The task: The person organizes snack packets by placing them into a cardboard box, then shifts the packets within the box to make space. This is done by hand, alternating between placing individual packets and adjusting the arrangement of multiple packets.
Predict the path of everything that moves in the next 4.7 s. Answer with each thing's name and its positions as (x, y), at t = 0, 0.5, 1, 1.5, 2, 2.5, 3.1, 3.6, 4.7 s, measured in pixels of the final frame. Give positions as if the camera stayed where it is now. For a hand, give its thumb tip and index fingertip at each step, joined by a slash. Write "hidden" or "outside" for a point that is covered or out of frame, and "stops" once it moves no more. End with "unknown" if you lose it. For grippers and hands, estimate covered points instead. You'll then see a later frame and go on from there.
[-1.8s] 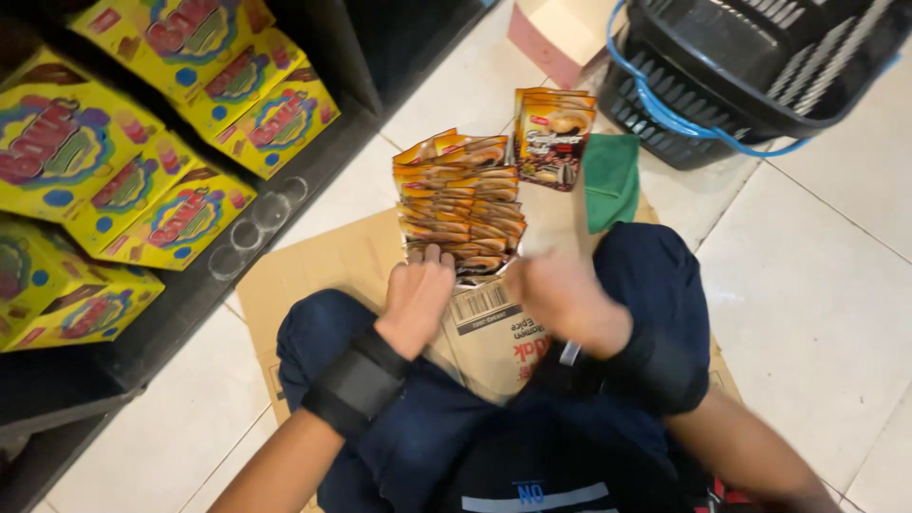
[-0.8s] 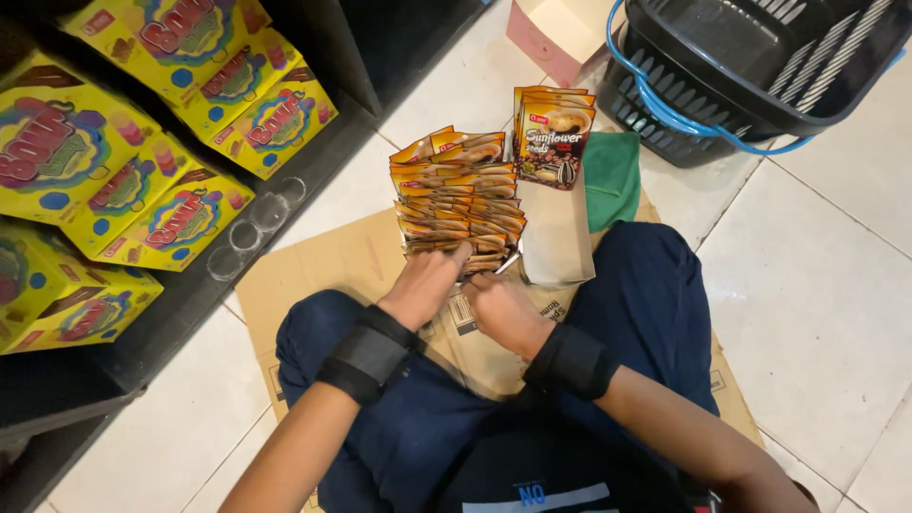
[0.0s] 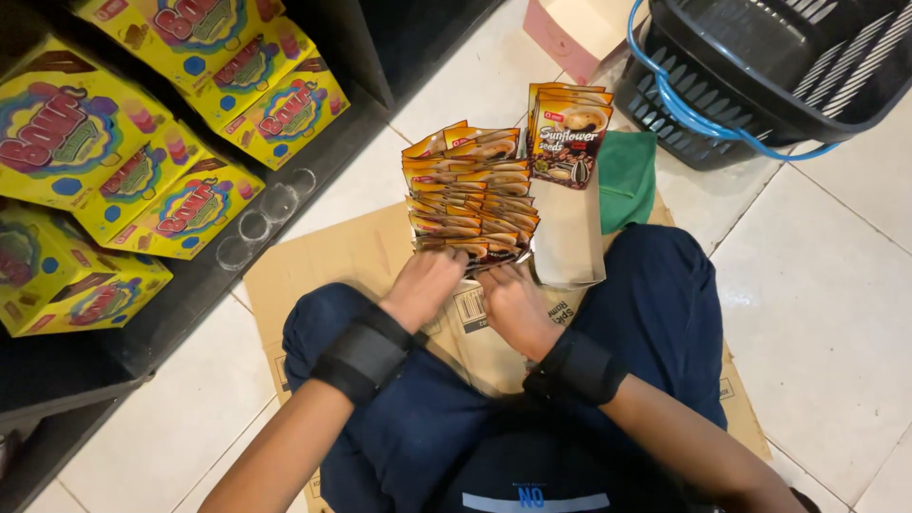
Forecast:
white cardboard box full of snack packets: (469, 204) (464, 196) (470, 202) (469, 193) (466, 201) (468, 215) (445, 227) (457, 225) (439, 215)
orange and brown sunflower seed packet: (567, 143) (567, 143) (567, 143) (567, 143) (567, 143) (567, 143) (567, 143) (567, 143) (567, 164)
left hand: (447, 275)/(456, 260) (476, 266)/(473, 267) (465, 273)/(464, 270) (477, 279)/(479, 280) (464, 275)/(461, 278) (435, 273)/(434, 281) (363, 224)/(341, 230) (430, 210)/(386, 173) (515, 280)/(499, 245)
right hand: (484, 298)/(481, 285) (478, 298)/(482, 292) (471, 300)/(465, 287) (469, 308)/(465, 293) (479, 300)/(480, 297) (497, 138)/(504, 116) (504, 160)/(514, 153) (466, 226)/(497, 172) (579, 158)/(603, 140)

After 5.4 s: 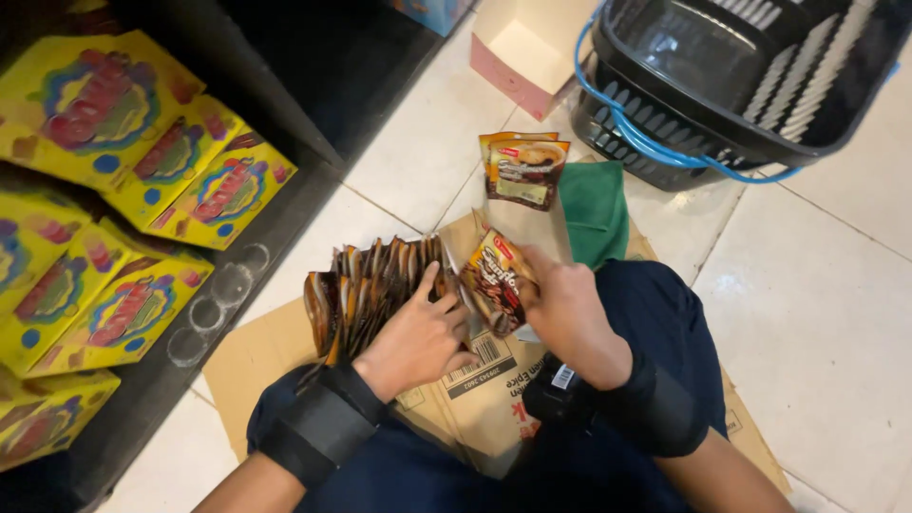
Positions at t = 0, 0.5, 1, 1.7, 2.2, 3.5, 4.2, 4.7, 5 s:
white cardboard box full of snack packets: (382, 296) (366, 304) (417, 286) (414, 282) (401, 282) (371, 293) (368, 293) (372, 291) (365, 297)
orange and brown sunflower seed packet: (497, 281) (467, 277) (505, 258) (549, 238) stops
orange and brown sunflower seed packet: hidden (456, 259) (443, 277) (437, 264) (432, 247) (427, 261) (419, 251) (432, 266) (429, 260)
left hand: (477, 365)/(448, 332) (483, 327)/(454, 291) (461, 310)/(452, 294) (459, 306)/(448, 319) (461, 326)/(456, 318) (463, 353)/(447, 328) (449, 353)/(446, 321) stops
right hand: (527, 278)/(518, 253) (482, 281)/(467, 262) (470, 323)/(477, 258) (460, 331)/(457, 278) (460, 290)/(456, 249) (450, 295)/(455, 289) (452, 282)/(452, 265) (461, 312)/(471, 321) (461, 292)/(457, 274)

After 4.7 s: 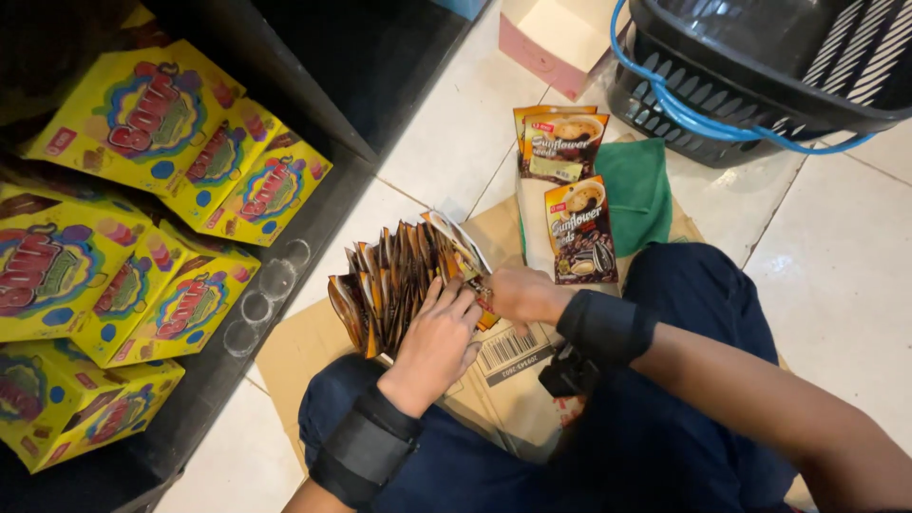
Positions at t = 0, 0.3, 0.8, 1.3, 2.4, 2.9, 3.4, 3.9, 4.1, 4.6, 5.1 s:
white cardboard box full of snack packets: (402, 282) (396, 288) (387, 289) (395, 302) (388, 284) (405, 283) (411, 279) (421, 310) (421, 310) (444, 308) (422, 316)
orange and brown sunflower seed packet: (580, 231) (580, 231) (580, 231) (580, 231) (580, 231) (580, 231) (580, 231) (580, 231) (587, 235) (558, 238) (552, 246)
small stack of sunflower seed packets: (560, 144) (560, 144) (560, 144) (560, 144) (560, 144) (560, 144) (560, 144) (560, 144) (560, 144) (560, 144) (583, 167)
translucent plastic tray: (549, 239) (549, 239) (549, 239) (549, 239) (549, 239) (549, 239) (549, 239) (549, 239) (549, 239) (549, 239) (563, 261)
left hand: (478, 347)/(477, 312) (477, 343)/(474, 311) (474, 338)/(473, 315) (388, 287)/(366, 261) (372, 236)/(354, 242) (381, 240)/(346, 254) (386, 243)/(349, 252) (404, 267)/(355, 235) (503, 346)/(504, 298) (517, 385)/(526, 362) (431, 358)/(419, 341)
right hand: (491, 301)/(501, 310) (490, 282)/(486, 263) (474, 271)/(476, 258) (460, 234)/(457, 231) (426, 214)/(438, 217) (460, 203)/(472, 207) (437, 218)/(445, 236) (517, 211)/(522, 211) (577, 214)/(606, 172) (564, 247)/(575, 192) (542, 252)/(552, 196)

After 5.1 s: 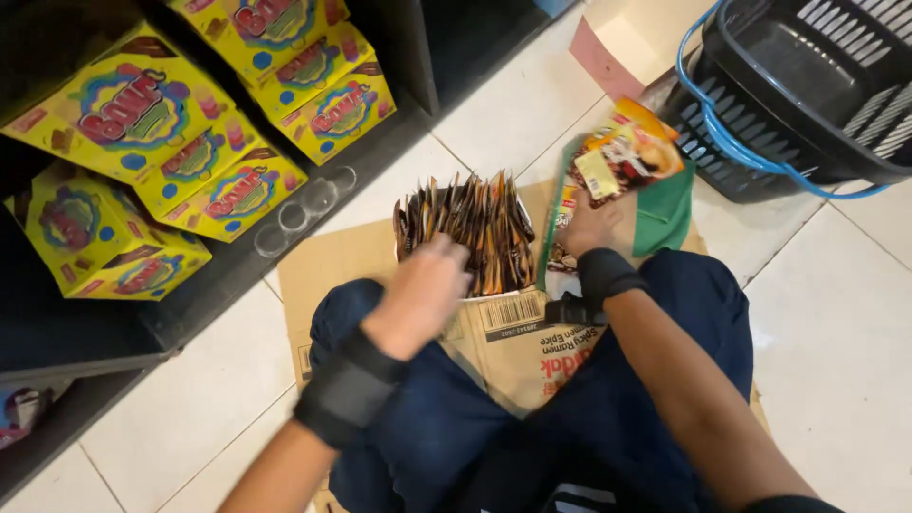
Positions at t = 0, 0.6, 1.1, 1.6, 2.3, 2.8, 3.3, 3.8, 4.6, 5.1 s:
orange and brown sunflower seed packet: (569, 235) (568, 250) (577, 245) (532, 264) (508, 223) (520, 246) (523, 248) (518, 235) (523, 249) hidden
small stack of sunflower seed packets: (624, 154) (601, 167) stops
left hand: (462, 277)/(455, 261) (503, 267)/(486, 243) (481, 255)/(474, 225) (481, 254)/(481, 231) (491, 290)/(484, 247) (492, 274)/(501, 246) (517, 253)/(506, 257) (511, 257)/(509, 256) (504, 228)/(502, 214) (522, 241)/(508, 227)
right hand: (557, 240)/(578, 193) (554, 258)/(570, 207) (595, 235)/(586, 209) (560, 239)/(535, 211) (521, 217)/(514, 196) (520, 292)/(518, 260) (514, 294)/(509, 281) (504, 290)/(512, 278) (502, 298)/(511, 272) (496, 290)/(507, 276)

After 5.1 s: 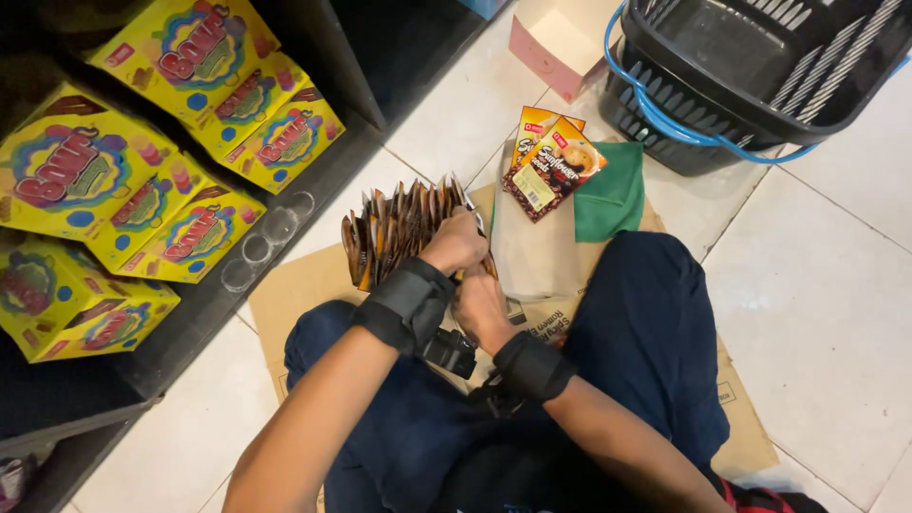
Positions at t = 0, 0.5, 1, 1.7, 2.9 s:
white cardboard box full of snack packets: (413, 239) (407, 243) (402, 244) (409, 232) (394, 246)
left hand: (476, 241)/(462, 229) (466, 234)/(448, 212) (459, 242)/(460, 240) (476, 249)/(470, 245) (457, 242)/(452, 201)
right hand: (457, 293)/(467, 277) (450, 307)/(458, 296) (428, 310)/(447, 272) (444, 314)/(440, 291) (567, 189)/(575, 174)

